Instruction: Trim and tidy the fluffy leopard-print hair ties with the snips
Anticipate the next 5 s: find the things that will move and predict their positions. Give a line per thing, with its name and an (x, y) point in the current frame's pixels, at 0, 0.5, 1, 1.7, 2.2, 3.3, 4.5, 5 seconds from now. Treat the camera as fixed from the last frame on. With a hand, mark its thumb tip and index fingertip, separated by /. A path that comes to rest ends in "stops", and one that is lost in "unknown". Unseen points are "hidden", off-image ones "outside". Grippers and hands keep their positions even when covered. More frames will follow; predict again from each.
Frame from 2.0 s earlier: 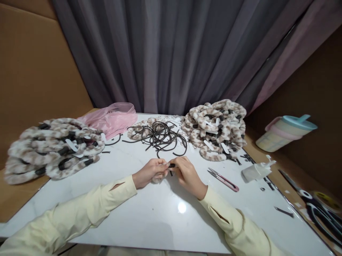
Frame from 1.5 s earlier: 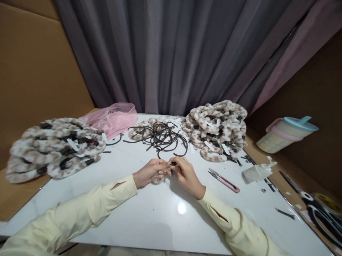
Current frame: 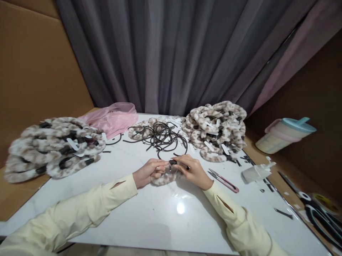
fluffy leopard-print hair tie: (165, 176) (167, 177) (169, 178) (167, 180) (170, 181) (171, 181) (170, 181) (165, 183)
left hand: (170, 163)/(166, 166) (170, 162)/(167, 166) (170, 162)/(166, 166) (169, 163)/(164, 164) (169, 163)/(165, 164) (171, 165)/(166, 167) (173, 163)/(171, 169) (179, 163)/(177, 170)
right hand: (175, 165)/(171, 159) (174, 166)/(168, 161) (175, 167)/(168, 159) (175, 168)/(169, 169) (182, 167)/(173, 172) (178, 164)/(175, 169) (177, 165)/(171, 166) (178, 169)/(171, 166)

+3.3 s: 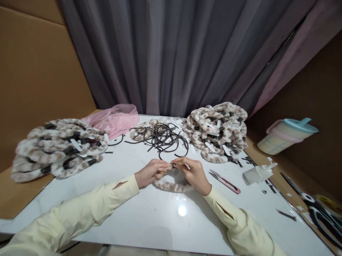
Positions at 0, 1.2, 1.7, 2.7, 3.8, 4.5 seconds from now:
fluffy leopard-print hair tie: (173, 181) (171, 182) (166, 183) (164, 184) (163, 183) (166, 181)
left hand: (172, 165)/(167, 168) (174, 164)/(172, 170) (180, 164)/(178, 171) (178, 168)/(170, 172) (178, 167)/(172, 175) (177, 171)/(177, 172)
right hand: (179, 165)/(176, 169) (178, 166)/(172, 167) (179, 170)/(172, 166) (182, 171)/(176, 157) (182, 175)/(179, 164) (181, 174)/(176, 164)

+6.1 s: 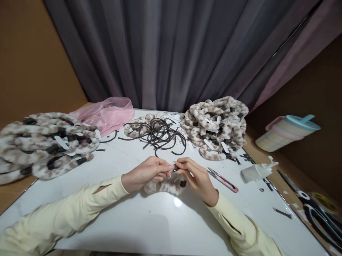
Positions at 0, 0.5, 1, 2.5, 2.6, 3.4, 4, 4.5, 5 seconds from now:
fluffy leopard-print hair tie: (165, 183) (167, 187) (168, 191) (163, 191) (163, 192) (167, 179) (175, 164) stops
left hand: (176, 166)/(171, 176) (177, 169)/(170, 178) (176, 167)/(168, 170) (179, 172)/(178, 176) (178, 172)/(176, 177) (177, 161)/(171, 169) (174, 162)/(172, 170) (176, 164)/(173, 174) (175, 164)/(172, 174)
right hand: (181, 169)/(176, 170) (180, 171)/(174, 167) (177, 172)/(169, 160) (177, 174)/(179, 151) (176, 174)/(179, 150) (166, 176)/(176, 191) (175, 171)/(177, 176) (177, 174)/(179, 180) (175, 172)/(177, 179)

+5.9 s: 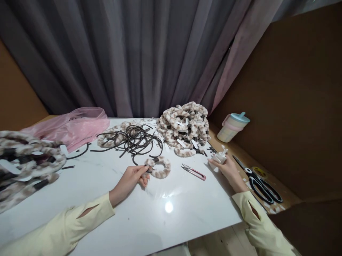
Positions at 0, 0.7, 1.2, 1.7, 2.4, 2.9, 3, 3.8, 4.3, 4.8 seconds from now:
fluffy leopard-print hair tie: (158, 167) (155, 167) (155, 167) (155, 167) (155, 166) (156, 167) (156, 167) (155, 166) (155, 167) (150, 164)
small white glue bottle: (217, 159) (173, 169) (166, 171) (166, 171) (165, 171) (165, 171) (165, 171) (166, 169) (166, 171) (196, 160)
left hand: (151, 166)/(150, 176) (149, 165)/(150, 178) (150, 165)/(150, 178) (150, 165)/(150, 178) (150, 165)/(150, 178) (150, 165)/(150, 178) (150, 165)/(150, 178) (150, 165)/(150, 179) (149, 165)/(149, 178) (148, 170)/(150, 169)
right hand: (209, 159)/(214, 155) (170, 171)/(170, 170) (167, 171)/(165, 171) (166, 171)/(167, 172) (165, 170)/(167, 173) (165, 171)/(168, 173) (164, 170)/(168, 173) (166, 169)/(168, 171) (165, 170)/(167, 173) (196, 160)/(190, 160)

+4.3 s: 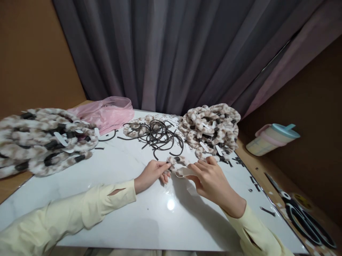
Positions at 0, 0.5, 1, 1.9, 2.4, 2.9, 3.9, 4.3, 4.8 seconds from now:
fluffy leopard-print hair tie: (178, 166) (174, 162) (174, 165) (175, 173) (178, 171) (177, 170) (177, 170) (177, 170) (175, 168)
small white glue bottle: (190, 173) (228, 169) (194, 163) (203, 177) (201, 174) (201, 174) (206, 174) (221, 172) (279, 172)
left hand: (173, 163)/(170, 176) (172, 167)/(173, 167) (171, 171)/(172, 174) (174, 160)/(173, 169) (176, 163)/(172, 175) (177, 161)/(172, 174) (177, 161)/(173, 173) (176, 160)/(173, 172) (173, 154)/(170, 166)
right hand: (190, 172)/(190, 175) (231, 170)/(221, 168) (196, 160)/(186, 160) (206, 179)/(200, 174) (199, 175)/(197, 175) (201, 175)/(197, 175) (202, 175)/(200, 173) (220, 176)/(216, 166) (273, 166)/(275, 166)

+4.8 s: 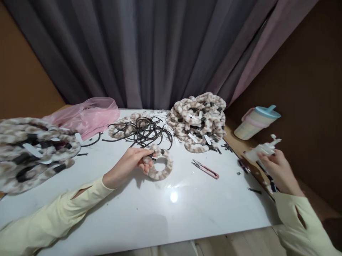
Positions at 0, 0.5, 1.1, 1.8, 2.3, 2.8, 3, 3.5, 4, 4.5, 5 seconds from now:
fluffy leopard-print hair tie: (159, 164) (161, 165) (159, 158) (161, 173) (161, 176) (160, 174) (158, 172) (156, 160) (154, 158) stops
pink thread snips: (206, 169) (206, 169) (204, 160) (166, 177) (163, 175) (167, 173) (169, 172) (165, 172) (167, 171) (165, 170) (164, 170)
left hand: (156, 150)/(153, 163) (155, 150)/(155, 160) (160, 160)/(157, 165) (156, 154)/(161, 163) (157, 158)/(163, 168) (158, 156)/(166, 165) (159, 156)/(162, 171) (161, 157)/(164, 165) (158, 153)/(162, 165) (158, 153)/(163, 164) (160, 155)/(162, 163)
right hand: (256, 148)/(259, 148) (257, 155)/(272, 151) (205, 161)/(203, 164) (169, 183)/(167, 185) (166, 182)/(162, 183) (170, 178)/(167, 184) (172, 177)/(167, 183) (170, 179)/(169, 179) (169, 177)/(168, 175) (169, 176)/(166, 174) (169, 177)/(165, 171)

